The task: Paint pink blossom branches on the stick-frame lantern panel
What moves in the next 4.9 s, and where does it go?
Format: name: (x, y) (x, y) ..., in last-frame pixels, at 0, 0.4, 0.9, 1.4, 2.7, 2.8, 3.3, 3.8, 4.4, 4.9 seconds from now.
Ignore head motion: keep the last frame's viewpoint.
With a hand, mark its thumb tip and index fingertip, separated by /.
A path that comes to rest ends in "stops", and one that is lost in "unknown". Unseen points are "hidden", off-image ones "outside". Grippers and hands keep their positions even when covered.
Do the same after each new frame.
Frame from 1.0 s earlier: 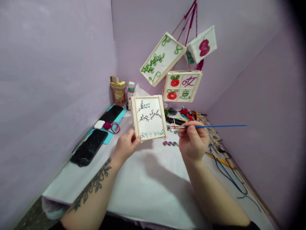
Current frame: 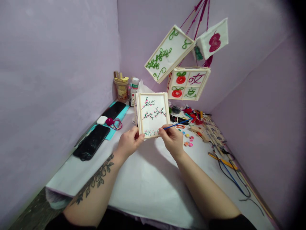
thin blue paintbrush: (173, 125) (173, 125) (173, 125) (172, 125) (227, 143) (227, 144) (223, 140) (215, 139) (211, 139) (227, 141)
right hand: (160, 129)/(160, 131) (160, 130)/(160, 131) (160, 130)/(160, 131) (160, 130)/(160, 131) (215, 137)/(213, 139) (215, 138)/(215, 138) (216, 138)/(215, 138) (212, 138)/(208, 140) (208, 139)/(204, 140) (228, 138)/(222, 139)

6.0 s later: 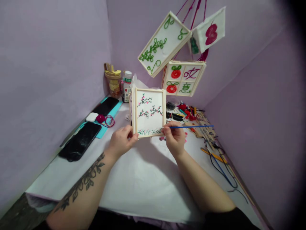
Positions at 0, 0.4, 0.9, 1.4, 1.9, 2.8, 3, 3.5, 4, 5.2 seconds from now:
thin blue paintbrush: (185, 127) (178, 135) (177, 134) stops
right hand: (166, 128)/(165, 128) (160, 133)/(159, 135) (159, 132)/(159, 134) stops

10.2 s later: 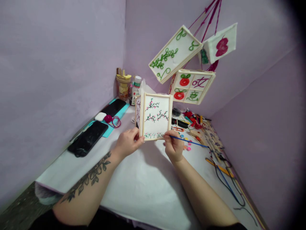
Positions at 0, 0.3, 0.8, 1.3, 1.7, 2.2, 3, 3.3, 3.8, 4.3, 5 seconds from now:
stick-frame lantern painted with blossom branches: (156, 117) (156, 117) (156, 117) (153, 115) (151, 113) (150, 111) (152, 113) (152, 112) (151, 112) (150, 111) (149, 110)
thin blue paintbrush: (184, 141) (182, 141) (180, 141) (234, 146) (222, 145) (216, 158) (165, 143) (197, 172) (257, 229) (218, 150) (210, 143)
left hand: (143, 137)/(137, 139) (143, 137)/(137, 139) (143, 137)/(137, 139) (139, 132)/(135, 134) (139, 130)/(136, 128) (140, 130)/(136, 128) (141, 132)/(137, 130) (139, 130)/(136, 129) (139, 129)/(136, 128) (138, 128)/(134, 126) (138, 128)/(134, 126)
right hand: (166, 136)/(165, 136) (166, 136)/(163, 136) (165, 137)/(163, 137) (213, 138)/(212, 137) (212, 140)/(207, 138) (207, 144)/(199, 140) (159, 137)/(157, 140) (192, 152)/(186, 152) (236, 206)/(227, 190) (205, 143)/(201, 139) (201, 142)/(198, 142)

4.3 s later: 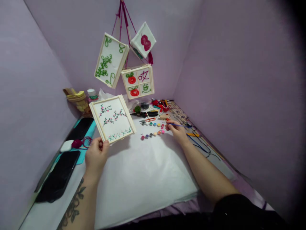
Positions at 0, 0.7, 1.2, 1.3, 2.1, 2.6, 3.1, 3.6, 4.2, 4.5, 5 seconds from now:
thin blue paintbrush: (178, 125) (174, 122) (173, 122) (173, 122) (174, 122) (175, 122) (175, 123) (175, 123) (178, 117) (142, 120) (146, 125)
right hand: (168, 124)/(166, 122) (167, 124)/(167, 125) (166, 125)/(166, 125) (167, 124)/(166, 125) (166, 124)/(166, 125) (168, 123)/(168, 124) (168, 125)/(167, 125) (168, 125)/(167, 125) (178, 115)/(173, 116) (133, 122)/(137, 122) (130, 130)/(129, 130)

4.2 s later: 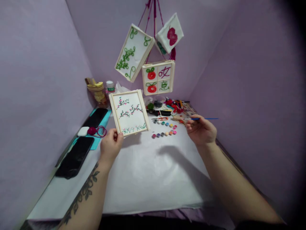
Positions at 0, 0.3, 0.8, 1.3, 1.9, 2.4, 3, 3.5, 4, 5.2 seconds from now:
thin blue paintbrush: (198, 119) (160, 116) (162, 122) (157, 125) (159, 124) (159, 124) (158, 124) (160, 123) (159, 124) (162, 122)
right hand: (199, 117)/(192, 117) (151, 117)/(154, 118) (145, 125)/(144, 125) (143, 128)/(141, 128) (144, 127)/(142, 127) (145, 126)/(143, 126) (144, 126)/(142, 126) (145, 125)/(143, 125) (144, 126)/(143, 125) (146, 125)/(145, 125)

